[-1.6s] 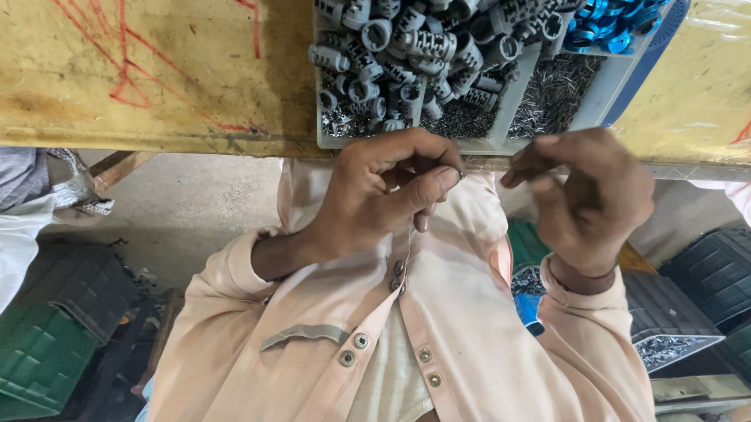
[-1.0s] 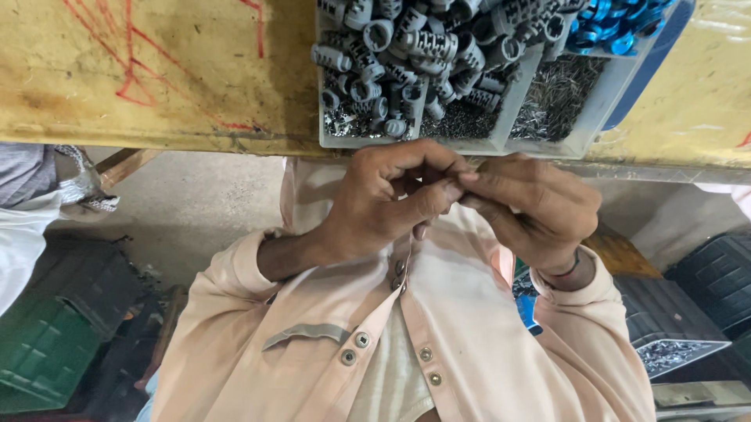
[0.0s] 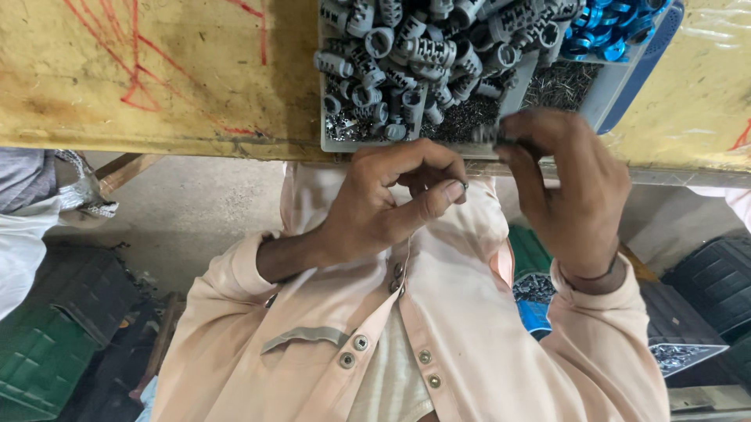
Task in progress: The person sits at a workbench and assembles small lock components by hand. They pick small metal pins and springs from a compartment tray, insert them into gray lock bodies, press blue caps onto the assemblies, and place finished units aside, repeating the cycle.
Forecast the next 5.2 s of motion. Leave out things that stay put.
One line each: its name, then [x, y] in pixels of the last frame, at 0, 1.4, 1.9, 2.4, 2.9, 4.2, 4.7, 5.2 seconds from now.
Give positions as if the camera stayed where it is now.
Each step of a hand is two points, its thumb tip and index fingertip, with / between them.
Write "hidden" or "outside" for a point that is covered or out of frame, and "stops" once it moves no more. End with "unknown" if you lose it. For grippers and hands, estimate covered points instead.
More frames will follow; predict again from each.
gray lock cylinder body: [498, 136] [472, 186] [476, 188] [480, 182] [482, 198] [495, 186] [489, 183] [483, 180]
left hand: [453, 191]/[456, 182] [457, 194]/[436, 193] [472, 188]/[448, 188] [475, 199]/[472, 165] [465, 203]/[466, 186] [501, 253]/[491, 174] [452, 191]/[464, 174] [469, 198]/[473, 180]
right hand: [502, 140]/[517, 122] [475, 186]/[476, 172] [477, 176]/[483, 174] [476, 178]/[496, 157] [479, 199]/[503, 179] [480, 179]/[510, 166] [606, 62]/[614, 36] outside

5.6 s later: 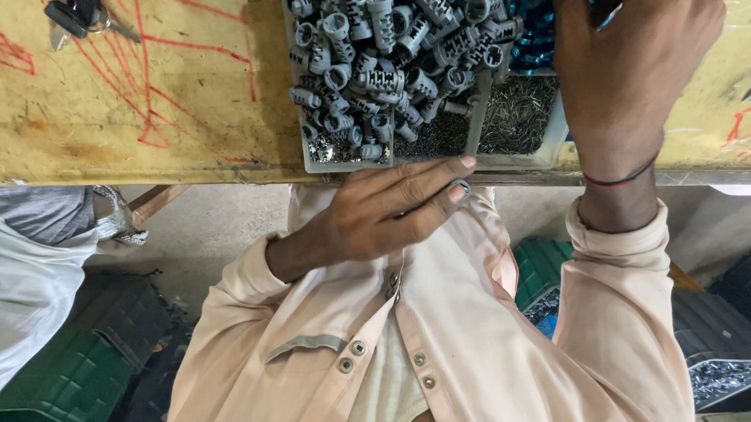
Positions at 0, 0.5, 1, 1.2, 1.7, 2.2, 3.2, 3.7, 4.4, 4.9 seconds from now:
gray lock cylinder body: [460, 189] [461, 204] [467, 207] [470, 210] [468, 214] [471, 205] [464, 211] stops
blue metal cap: hidden hidden [563, 128] [540, 152] [517, 192] [501, 199] [468, 215] [469, 212] [464, 213] [471, 211]
black-headed key: hidden hidden hidden hidden hidden hidden hidden hidden [695, 39] [497, 214]
left hand: [451, 206]/[449, 196] [453, 209]/[438, 216] [456, 212]/[434, 220] [457, 216]/[437, 220] [458, 215]/[435, 223] [452, 216]/[443, 222] [470, 225]/[480, 199] [469, 220]/[479, 193] [469, 218]/[466, 192] [462, 205]/[465, 183]
right hand: [587, 8]/outside outside/[612, 13] [573, 129]/[576, 109] [550, 159]/[551, 134] [528, 194]/[521, 173] [512, 221]/[498, 207] [750, 36]/outside [703, 36]/[733, 31] [711, 54]/[704, 42] [515, 208]/[508, 201]

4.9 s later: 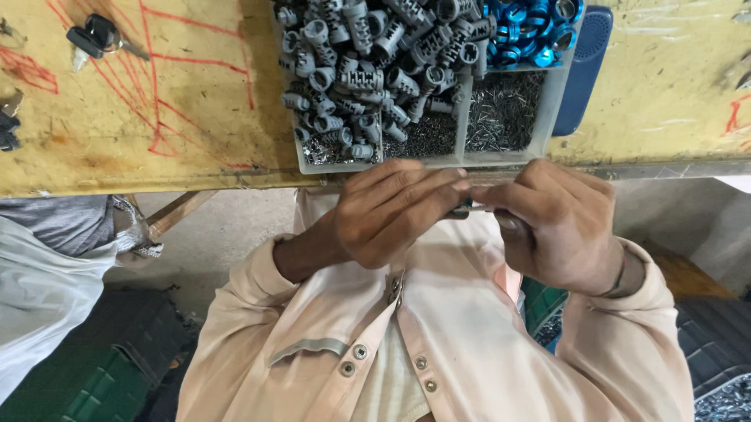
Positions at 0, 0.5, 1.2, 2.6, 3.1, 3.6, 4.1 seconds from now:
gray lock cylinder body: [455, 207] [459, 207] [463, 205] [460, 190] [472, 193] [484, 196] [473, 202]
blue metal cap: [462, 206] [465, 207] [469, 208] [466, 190] [478, 192] [490, 194] [480, 202]
black-headed key: [490, 210] [505, 209] [555, 211] [499, 188] [536, 230] [621, 155] [577, 186]
left hand: [454, 201]/[454, 179] [453, 215]/[449, 199] [447, 210]/[464, 190] [465, 197]/[480, 169] [450, 189]/[461, 167] [470, 204]/[480, 173] [470, 217]/[476, 184]
right hand: [510, 204]/[500, 196] [513, 220]/[465, 173] [565, 207]/[553, 171] [522, 192]/[515, 159] [505, 235]/[560, 230] [613, 189]/[680, 79] [581, 223]/[585, 155]

